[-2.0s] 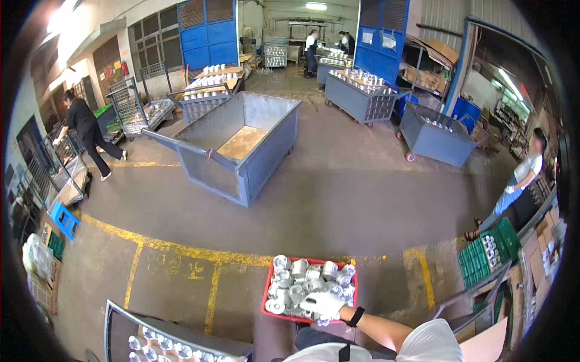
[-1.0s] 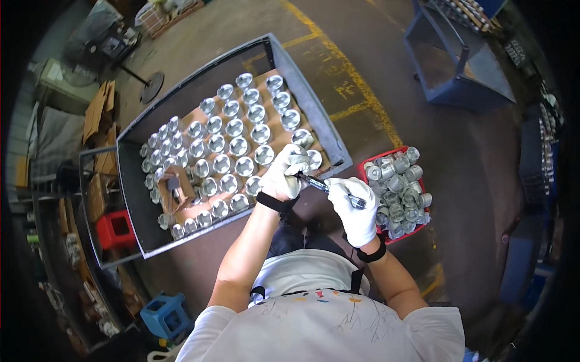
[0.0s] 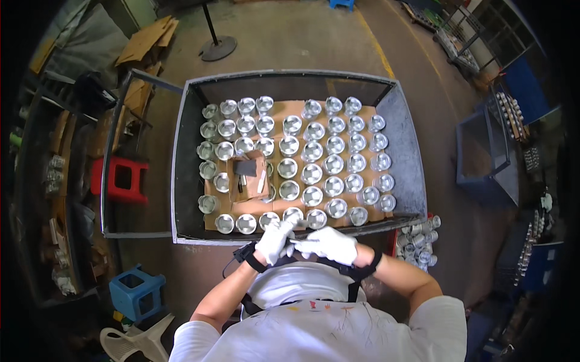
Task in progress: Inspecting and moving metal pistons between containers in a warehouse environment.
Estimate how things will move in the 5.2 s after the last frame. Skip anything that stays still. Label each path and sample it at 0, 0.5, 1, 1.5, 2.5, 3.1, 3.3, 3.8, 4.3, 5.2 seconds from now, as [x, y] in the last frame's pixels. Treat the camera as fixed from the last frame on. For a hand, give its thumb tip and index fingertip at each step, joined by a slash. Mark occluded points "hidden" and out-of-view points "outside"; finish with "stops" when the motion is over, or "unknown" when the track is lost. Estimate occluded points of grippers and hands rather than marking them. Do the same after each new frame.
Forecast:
black marker pen: [301, 243] [249, 186] stops
silver metal piston: [369, 195] [369, 195] [369, 195] [365, 198] [367, 193] [371, 185] [374, 184] [376, 183] [376, 185] [371, 186]
left hand: [291, 217]/[299, 223] [216, 222]/[221, 223] [277, 235]/[280, 236] [297, 252]/[300, 251] [356, 186]/[365, 194] [375, 187]/[379, 180] [382, 192]/[384, 183] [387, 191]/[391, 184] [365, 181]/[379, 175] [357, 179]/[363, 179]
right hand: [302, 246]/[304, 253] [277, 207]/[282, 210] [376, 208]/[377, 207] [368, 201]/[366, 197] [371, 194]/[365, 193] [378, 171]/[368, 174] [373, 175]/[365, 177] [370, 187]/[363, 184] [378, 169]/[367, 171] [378, 177]/[371, 177]

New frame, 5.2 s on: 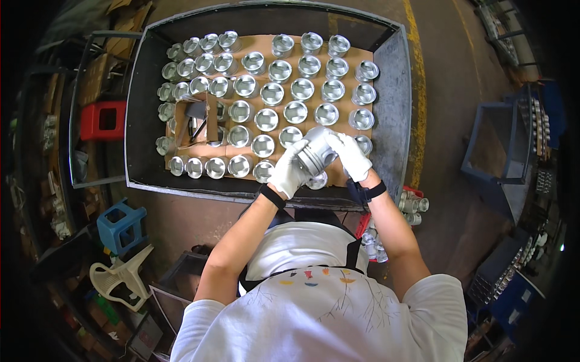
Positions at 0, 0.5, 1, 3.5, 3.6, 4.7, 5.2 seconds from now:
silver metal piston: [317, 153] [315, 154] [319, 162] [261, 298] [261, 302] outside [241, 360]
silver metal piston: [317, 180] [317, 180] hidden [313, 296] [308, 300] [227, 309] [238, 312]
left hand: [300, 140]/[314, 139] [298, 137]/[315, 138] [306, 145]/[317, 148] [273, 242]/[282, 256] [276, 250]/[284, 260] [257, 345]/[244, 342] [254, 342]/[242, 338]
right hand: [329, 143]/[323, 139] [328, 151]/[322, 147] [330, 137]/[324, 140] [300, 298]/[317, 299] [296, 302]/[313, 303] [228, 313]/[227, 312] [237, 318]/[239, 315]

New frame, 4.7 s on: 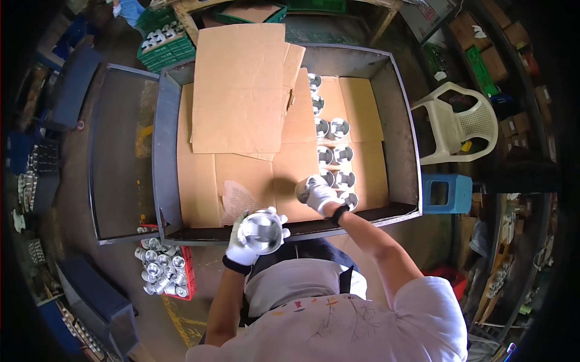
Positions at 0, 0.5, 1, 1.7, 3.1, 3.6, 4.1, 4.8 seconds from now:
silver metal piston: [260, 233] [270, 199] [348, 139] [333, 111] stops
silver metal piston: [310, 189] [293, 193] [291, 198] [291, 198] [294, 196] [298, 216] [288, 227] [283, 220]
left hand: [246, 210]/[272, 211] [256, 191]/[278, 187] [324, 169]/[335, 165] [320, 208]/[329, 205] [271, 240]/[282, 232] [273, 220]/[294, 216] [265, 221]/[294, 211] [256, 228]/[297, 211]
right hand: [307, 192]/[310, 186] [294, 191]/[291, 190] [351, 141]/[348, 145] [340, 108]/[341, 109] [304, 195]/[298, 190] [305, 210]/[292, 202] [295, 201]/[284, 199] [289, 199]/[274, 196]

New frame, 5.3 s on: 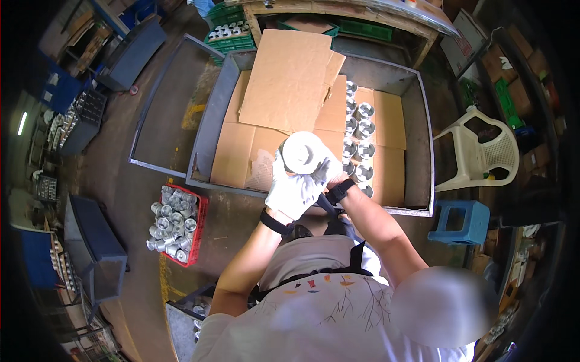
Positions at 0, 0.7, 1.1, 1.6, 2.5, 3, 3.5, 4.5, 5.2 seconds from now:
silver metal piston: [303, 153] [301, 153] [295, 154] [307, 160] [306, 163] [322, 161] [372, 146] [365, 98] [347, 118]
left hand: [278, 150]/[315, 148] [278, 148]/[299, 146] [277, 148]/[305, 148] [295, 155]/[306, 154] [287, 152]/[314, 157] [307, 138]/[330, 145] [358, 163]/[360, 167] [319, 203]/[317, 200] [297, 234]/[293, 229]
right hand: [311, 143]/[298, 141] [316, 135]/[306, 132] [316, 149]/[310, 143] [309, 140]/[315, 152] [352, 142]/[352, 155] [369, 145]/[366, 160] [378, 149]/[375, 151] [369, 99]/[369, 104] [348, 159]/[344, 161]

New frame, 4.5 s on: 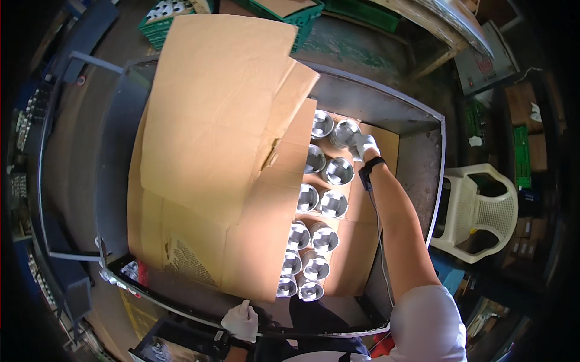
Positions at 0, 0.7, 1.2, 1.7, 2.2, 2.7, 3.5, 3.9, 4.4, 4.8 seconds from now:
silver metal piston: [344, 134] [256, 361] hidden hidden hidden hidden hidden hidden hidden hidden
silver metal piston: hidden outside outside outside [186, 361] outside outside outside outside outside
left hand: [250, 310]/[247, 304] [223, 346]/[219, 339] outside outside outside outside outside outside outside outside
right hand: [352, 134]/[350, 143] outside/[263, 350] outside outside outside/[187, 358] outside outside outside outside outside

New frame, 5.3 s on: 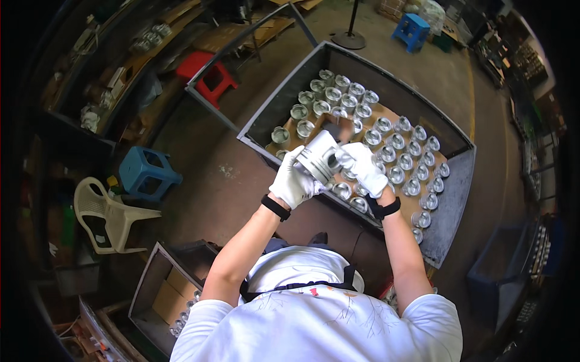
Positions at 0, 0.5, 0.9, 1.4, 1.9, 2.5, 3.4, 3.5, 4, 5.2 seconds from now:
silver metal piston: [321, 157] [239, 153] [189, 142] [177, 136] [178, 113] [179, 124] [190, 147] [211, 155] [319, 185] [426, 226]
blue plastic stool: [148, 175] [148, 175] [148, 175] [148, 175] [148, 175] [166, 188] [188, 184] [197, 184] [201, 189] [240, 227]
left hand: [303, 146]/[325, 148] [217, 144]/[238, 145] [174, 140]/[196, 138] [170, 132]/[184, 132] [162, 154]/[162, 158] [160, 182]/[160, 180] [195, 181]/[197, 174] [203, 190]/[206, 183] [215, 199]/[215, 192] [275, 242]/[275, 235]
right hand: [340, 163]/[338, 152] [234, 132]/[237, 138] [202, 111]/[206, 123] [182, 131]/[185, 136] [188, 111]/[192, 115] [188, 129]/[193, 131] [203, 158]/[206, 155] [226, 165]/[228, 167] [335, 200]/[333, 200] [428, 232]/[424, 229]

